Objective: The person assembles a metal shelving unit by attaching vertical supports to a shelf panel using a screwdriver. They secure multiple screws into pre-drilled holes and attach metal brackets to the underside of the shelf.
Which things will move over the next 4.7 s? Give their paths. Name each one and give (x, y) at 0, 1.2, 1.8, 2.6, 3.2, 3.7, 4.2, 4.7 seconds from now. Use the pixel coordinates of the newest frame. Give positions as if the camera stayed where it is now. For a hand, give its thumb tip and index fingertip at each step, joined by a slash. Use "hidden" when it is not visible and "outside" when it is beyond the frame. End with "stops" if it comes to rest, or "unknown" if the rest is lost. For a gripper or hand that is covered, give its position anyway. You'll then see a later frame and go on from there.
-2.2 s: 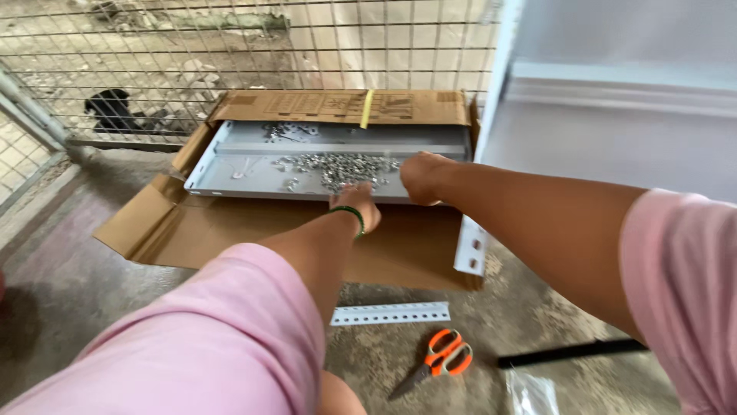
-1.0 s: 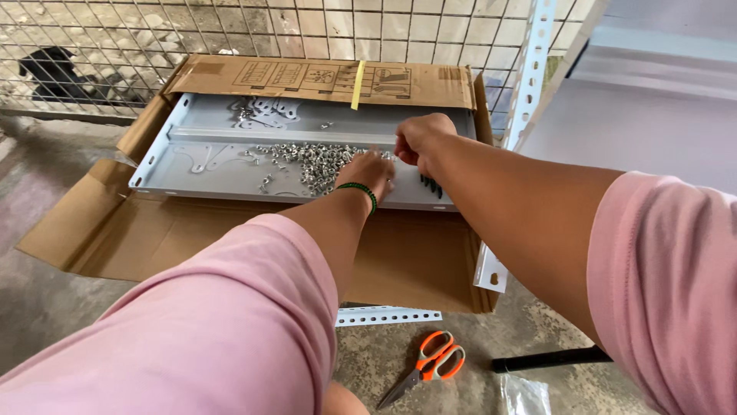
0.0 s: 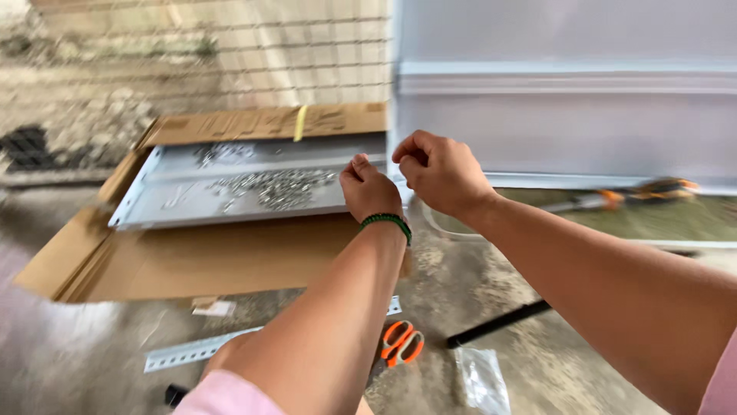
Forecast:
left hand: (356, 158)/(364, 159) (577, 176)/(587, 176) (491, 198)/(509, 178) (412, 166)/(420, 150) (300, 209)/(302, 203) (310, 209)/(310, 194) (309, 205)/(313, 202) (308, 208)/(317, 203)
right hand: (406, 160)/(400, 161) (715, 179)/(717, 165) (536, 201)/(532, 192) (467, 180)/(451, 169) (331, 199)/(329, 195) (328, 208)/(326, 201) (333, 186)/(338, 186) (340, 144)/(347, 151)

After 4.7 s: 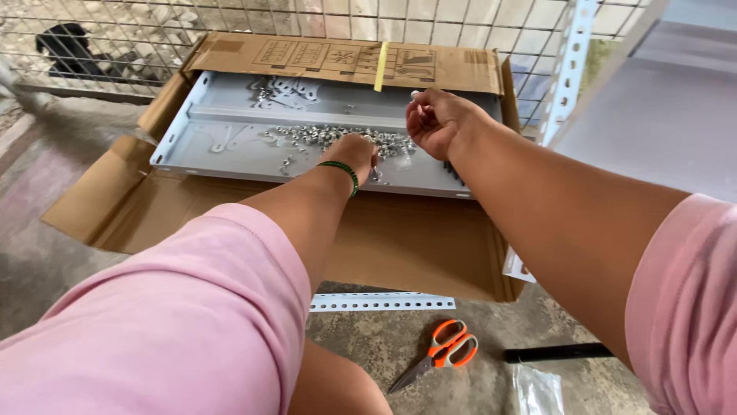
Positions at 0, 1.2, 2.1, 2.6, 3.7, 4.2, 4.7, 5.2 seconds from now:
flat metal corner bracket: hidden hidden hidden (356, 105) outside outside outside outside
small bunch of silver screws and nuts: (419, 107) (428, 136) (410, 170) (423, 137) hidden hidden hidden outside
left hand: (360, 170)/(371, 165) (374, 143)/(368, 135) (330, 178)/(300, 165) (344, 97)/(347, 105) outside outside outside (702, 219)/(712, 213)
right hand: (416, 94)/(424, 104) (426, 136)/(421, 123) (410, 146)/(398, 149) (424, 128)/(413, 123) outside outside outside outside

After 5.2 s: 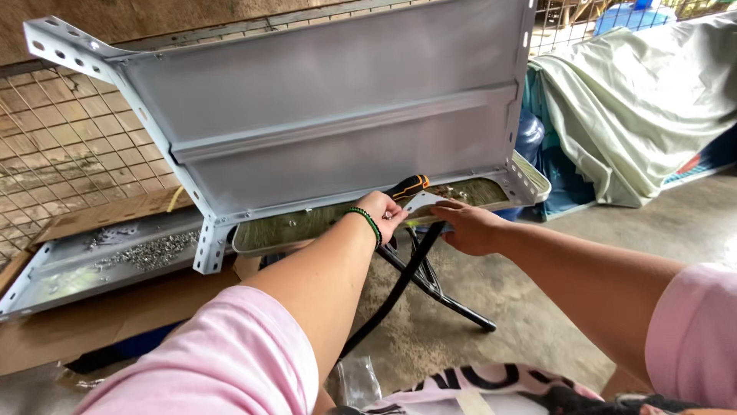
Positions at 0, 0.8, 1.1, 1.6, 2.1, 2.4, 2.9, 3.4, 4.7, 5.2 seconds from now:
grey metal shelf panel with attached supports: (343, 121) (343, 121) (343, 121) (343, 121) (343, 121) (343, 121) (343, 121) (343, 121) (379, 127) (374, 131)
flat metal corner bracket: (421, 202) (423, 204) (418, 196) (420, 199) (417, 197) (411, 200) (409, 198) (409, 200) (433, 192) (433, 192)
left hand: (398, 213)/(401, 208) (418, 203)/(420, 198) (411, 205)/(415, 192) (408, 204)/(415, 198) (406, 207)/(410, 192) (403, 208)/(409, 192) (400, 213)/(403, 195) (399, 213)/(404, 195) (88, 71)/(67, 49) (77, 105)/(42, 76)
right hand: (445, 239)/(433, 211) (433, 226)/(420, 201) (432, 228)/(419, 211) (428, 225)/(420, 206) (429, 226)/(415, 199) (430, 225)/(409, 197) (429, 224)/(410, 195) (429, 224)/(411, 195) (361, 58)/(345, 23) (359, 63)/(348, 35)

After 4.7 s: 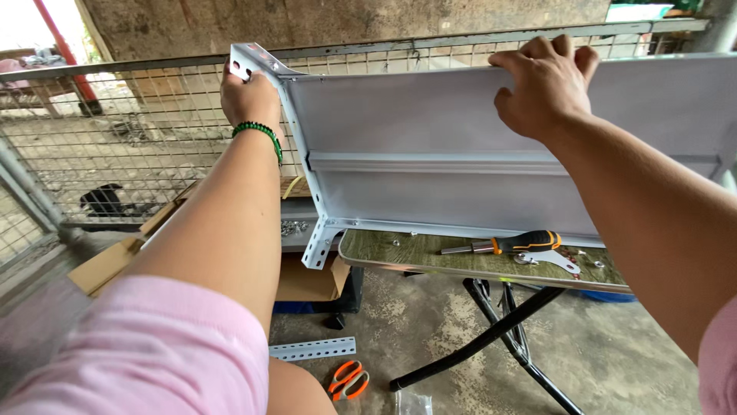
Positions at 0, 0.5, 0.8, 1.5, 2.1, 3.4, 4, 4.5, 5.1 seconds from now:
grey metal shelf panel with attached supports: (495, 164) (493, 172) (493, 174) (503, 171) (505, 171) (470, 155) (469, 158) (440, 213) (440, 213)
left hand: (257, 78)/(246, 59) (244, 107)/(228, 81) (241, 117)/(221, 106) (250, 123)/(228, 113) (255, 114)/(237, 99) (476, 212)/(477, 176) (494, 220)/(499, 183) (362, 261)/(359, 250) (346, 358)/(337, 354)
right hand: (505, 95)/(496, 58) (505, 101)/(500, 72) (506, 100)/(502, 76) (516, 106)/(500, 74) (520, 114)/(516, 55) (564, 272)/(562, 247) (584, 253)/(570, 237) (422, 299)/(407, 288) (385, 354)/(376, 344)

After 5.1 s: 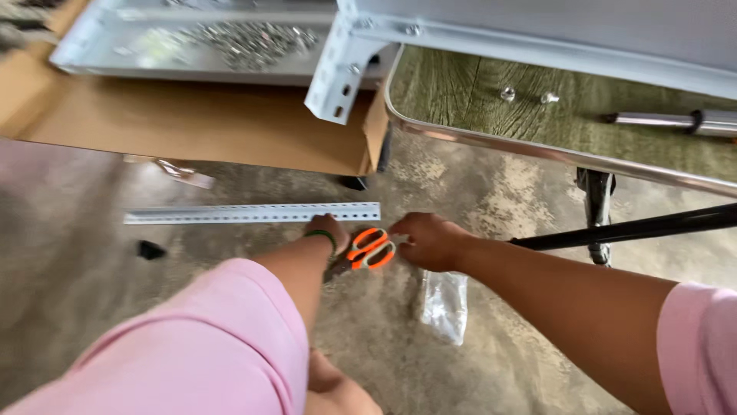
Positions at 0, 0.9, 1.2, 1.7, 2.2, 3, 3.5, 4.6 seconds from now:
grey metal shelf panel with attached supports: (564, 29) (564, 29) (564, 29) (564, 29) (564, 29) outside outside outside
slotted metal angle support: (253, 213) (291, 209) (517, 235) outside outside hidden hidden hidden
left hand: (342, 231)/(331, 224) (384, 210)/(380, 211) (482, 200)/(472, 212) outside outside unknown
right hand: (404, 248)/(390, 231) (426, 268)/(436, 237) (534, 242)/(531, 202) outside outside unknown

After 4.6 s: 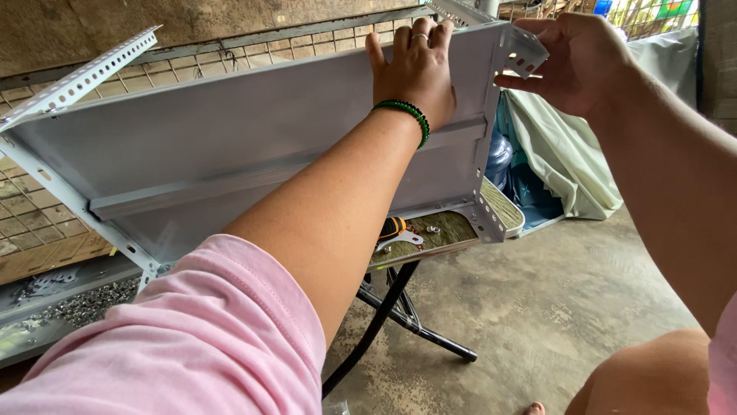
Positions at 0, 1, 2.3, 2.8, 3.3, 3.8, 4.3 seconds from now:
grey metal shelf panel with attached supports: (288, 161) (292, 167) hidden hidden (308, 155) stops
slotted metal angle support: (497, 32) (496, 32) hidden (541, 134) (540, 128) (551, 109) (549, 76)
right hand: (541, 30)/(509, 27) (519, 23)/(511, 24) unknown

